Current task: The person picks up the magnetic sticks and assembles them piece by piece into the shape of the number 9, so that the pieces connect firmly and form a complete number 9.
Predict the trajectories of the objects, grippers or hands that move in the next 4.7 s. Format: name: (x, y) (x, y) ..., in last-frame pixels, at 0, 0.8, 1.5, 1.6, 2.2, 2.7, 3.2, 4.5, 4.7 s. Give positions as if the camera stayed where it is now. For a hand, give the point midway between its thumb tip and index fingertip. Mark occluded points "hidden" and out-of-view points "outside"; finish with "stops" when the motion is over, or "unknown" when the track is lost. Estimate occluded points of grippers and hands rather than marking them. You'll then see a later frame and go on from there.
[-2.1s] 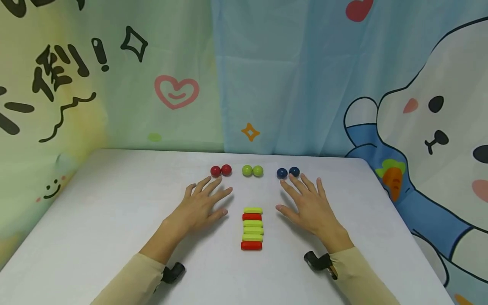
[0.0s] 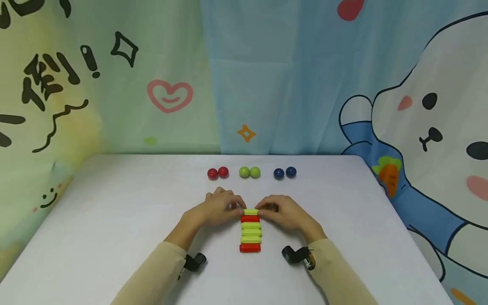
yellow-green magnetic stick: (251, 212) (250, 211) (250, 210) (250, 208) (248, 206) (249, 204) (248, 201) (247, 195) (248, 195)
left hand: (249, 210) (249, 207) (249, 206) (249, 207) (247, 204) (248, 201) (247, 198) (248, 194) (248, 194)
right hand: (262, 209) (263, 209) (262, 207) (261, 207) (259, 204) (259, 202) (259, 200) (259, 193) (259, 193)

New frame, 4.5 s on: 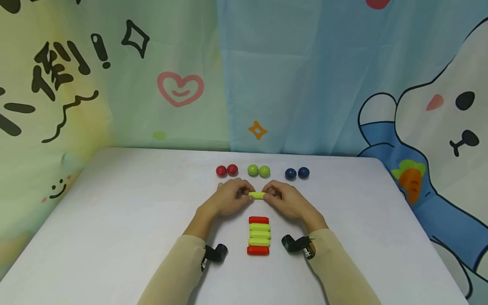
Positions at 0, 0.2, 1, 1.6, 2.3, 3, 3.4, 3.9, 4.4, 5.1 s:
blue magnetic ball: (291, 174) (291, 174) (291, 174) (291, 174) (289, 181) (286, 187) (284, 189) (278, 194) (272, 193) (273, 193)
right hand: (270, 194) (270, 194) (275, 180) (287, 170) (290, 180) (287, 186) (287, 188) (283, 193) (278, 193) (277, 192)

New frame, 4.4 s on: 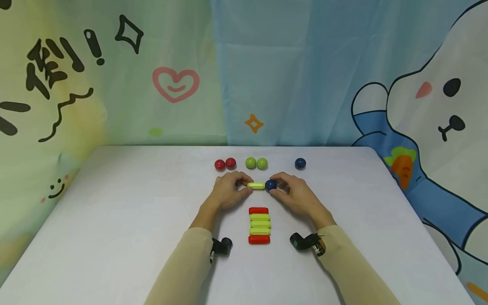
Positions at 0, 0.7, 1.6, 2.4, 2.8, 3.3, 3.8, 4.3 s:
left hand: (257, 185) (257, 184) (256, 182) (239, 167) (234, 163) (232, 163) (227, 164) (226, 164)

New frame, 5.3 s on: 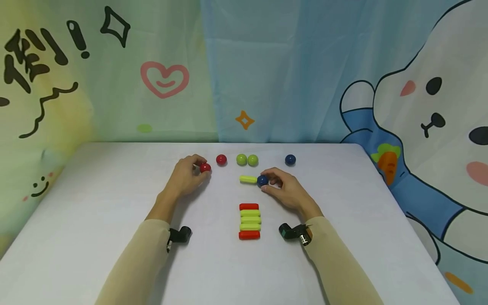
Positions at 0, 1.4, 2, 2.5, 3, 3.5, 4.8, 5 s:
red magnetic ball: (205, 169) (228, 178) (234, 179) stops
left hand: (214, 167) (235, 177) (241, 178) (240, 178) (241, 179) (240, 177) (240, 189) (244, 191)

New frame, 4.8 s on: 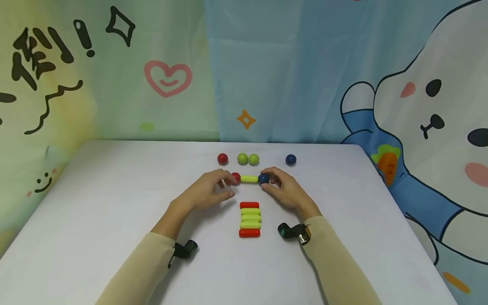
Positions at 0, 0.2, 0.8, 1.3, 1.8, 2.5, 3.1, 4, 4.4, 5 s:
red magnetic stick: (249, 205) (249, 205) (249, 205) (249, 205) (252, 205) (251, 201) (250, 202) (243, 193) (239, 192) (232, 189)
left hand: (241, 188) (245, 190) (252, 192) (256, 197) (261, 200) (260, 199) (259, 201) (252, 192) (248, 191) (236, 190)

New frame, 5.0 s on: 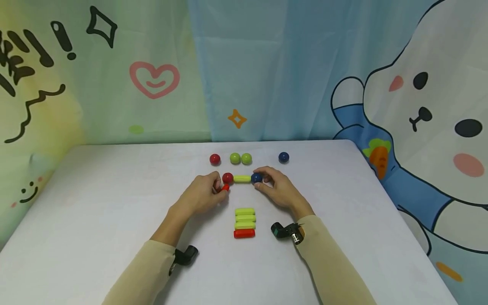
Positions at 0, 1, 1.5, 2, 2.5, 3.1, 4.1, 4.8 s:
left hand: (228, 190) (229, 189) (231, 187) (233, 186) (232, 185) (226, 177) (216, 160) (223, 159)

